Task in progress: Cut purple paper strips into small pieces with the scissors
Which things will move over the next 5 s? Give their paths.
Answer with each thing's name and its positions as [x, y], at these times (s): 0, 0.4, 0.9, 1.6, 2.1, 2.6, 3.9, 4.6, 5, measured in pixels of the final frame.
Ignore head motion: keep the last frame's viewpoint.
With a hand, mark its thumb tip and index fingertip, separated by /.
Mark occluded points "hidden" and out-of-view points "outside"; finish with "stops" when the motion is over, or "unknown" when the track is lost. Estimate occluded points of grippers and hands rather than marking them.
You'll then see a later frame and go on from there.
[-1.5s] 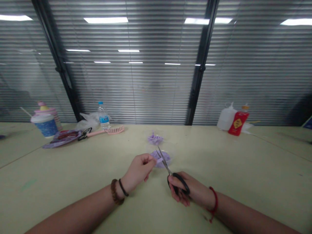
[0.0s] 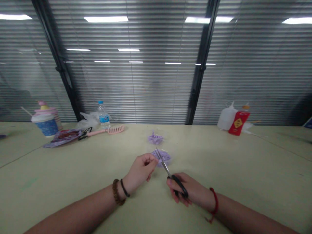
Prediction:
right hand: [165, 180]/[174, 196] [166, 177]/[174, 190] [165, 180]/[173, 195] [165, 177]/[174, 189] [163, 184]/[173, 195] [164, 182]/[173, 194] [166, 177]/[174, 190] [164, 183]/[174, 195] [165, 181]/[174, 194]

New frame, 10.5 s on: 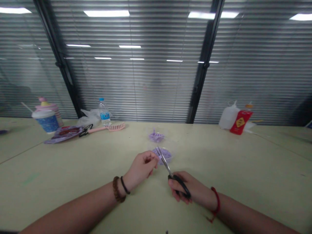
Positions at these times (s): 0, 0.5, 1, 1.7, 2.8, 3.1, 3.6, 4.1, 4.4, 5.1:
right hand: [167, 181]/[174, 194] [165, 179]/[174, 192] [166, 181]/[174, 193] [166, 174]/[174, 187] [165, 177]/[174, 189] [167, 176]/[173, 190] [165, 181]/[173, 194] [164, 180]/[173, 193] [164, 176]/[173, 188] [164, 180]/[172, 191]

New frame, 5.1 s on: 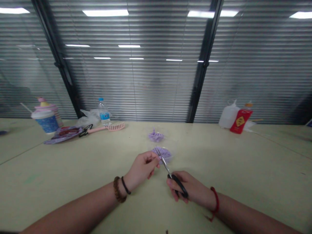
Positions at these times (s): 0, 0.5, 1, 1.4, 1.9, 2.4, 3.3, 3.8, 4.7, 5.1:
black-handled scissors: [171, 175] [170, 174] [176, 164] [177, 164] [170, 175] [170, 173] [168, 175] [176, 162] [194, 150] [192, 151]
purple paper strip: [160, 158] [160, 158] [168, 176] [165, 163] [160, 157] [160, 157] [161, 159] [156, 149] hidden hidden
handful of small purple paper pieces: hidden hidden hidden hidden hidden hidden hidden hidden [165, 152] [165, 143]
left hand: [162, 158]/[159, 164] [160, 158]/[157, 165] [169, 174]/[164, 179] [163, 163]/[159, 170] [159, 156]/[154, 164] [161, 158]/[158, 165] [161, 158]/[158, 166] [155, 148]/[155, 152] [161, 154]/[169, 154] [162, 146]/[168, 145]
right hand: [165, 180]/[173, 191] [164, 179]/[173, 189] [168, 173]/[173, 183] [171, 170]/[172, 181] [166, 181]/[172, 195] [165, 178]/[172, 191] [162, 182]/[171, 193] [174, 160]/[171, 177] [190, 151]/[185, 161] [188, 152]/[183, 161]

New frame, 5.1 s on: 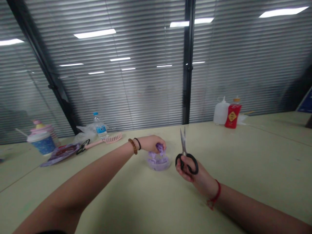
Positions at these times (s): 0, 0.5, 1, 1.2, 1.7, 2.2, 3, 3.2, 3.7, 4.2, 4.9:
black-handled scissors: [185, 154] [183, 154] [183, 155] [182, 155] [182, 155] [183, 155] [182, 155] [181, 155] [181, 155] [179, 160] [168, 186]
handful of small purple paper pieces: [160, 149] [158, 143] [161, 158] [159, 150] [157, 148] hidden hidden hidden hidden hidden hidden
bunch of purple paper strips: hidden hidden hidden hidden hidden hidden [153, 134] [153, 133] [155, 126] [154, 122] [160, 177]
left hand: [157, 153]/[164, 151] [157, 151]/[164, 147] [157, 163]/[166, 160] [157, 156]/[163, 154] [161, 150]/[165, 150] [157, 131]/[160, 132] [153, 136]/[154, 135] [153, 134]/[154, 132] [156, 129]/[156, 127] [159, 125]/[158, 128] [161, 173]/[157, 183]
right hand: [180, 156]/[178, 166] [179, 156]/[178, 167] [178, 157]/[178, 168] [178, 158]/[177, 167] [177, 158]/[177, 168] [177, 157]/[177, 168] [177, 158]/[177, 168] [176, 159]/[177, 169] [176, 159]/[177, 170] [171, 171]/[176, 176] [173, 186]/[170, 180]

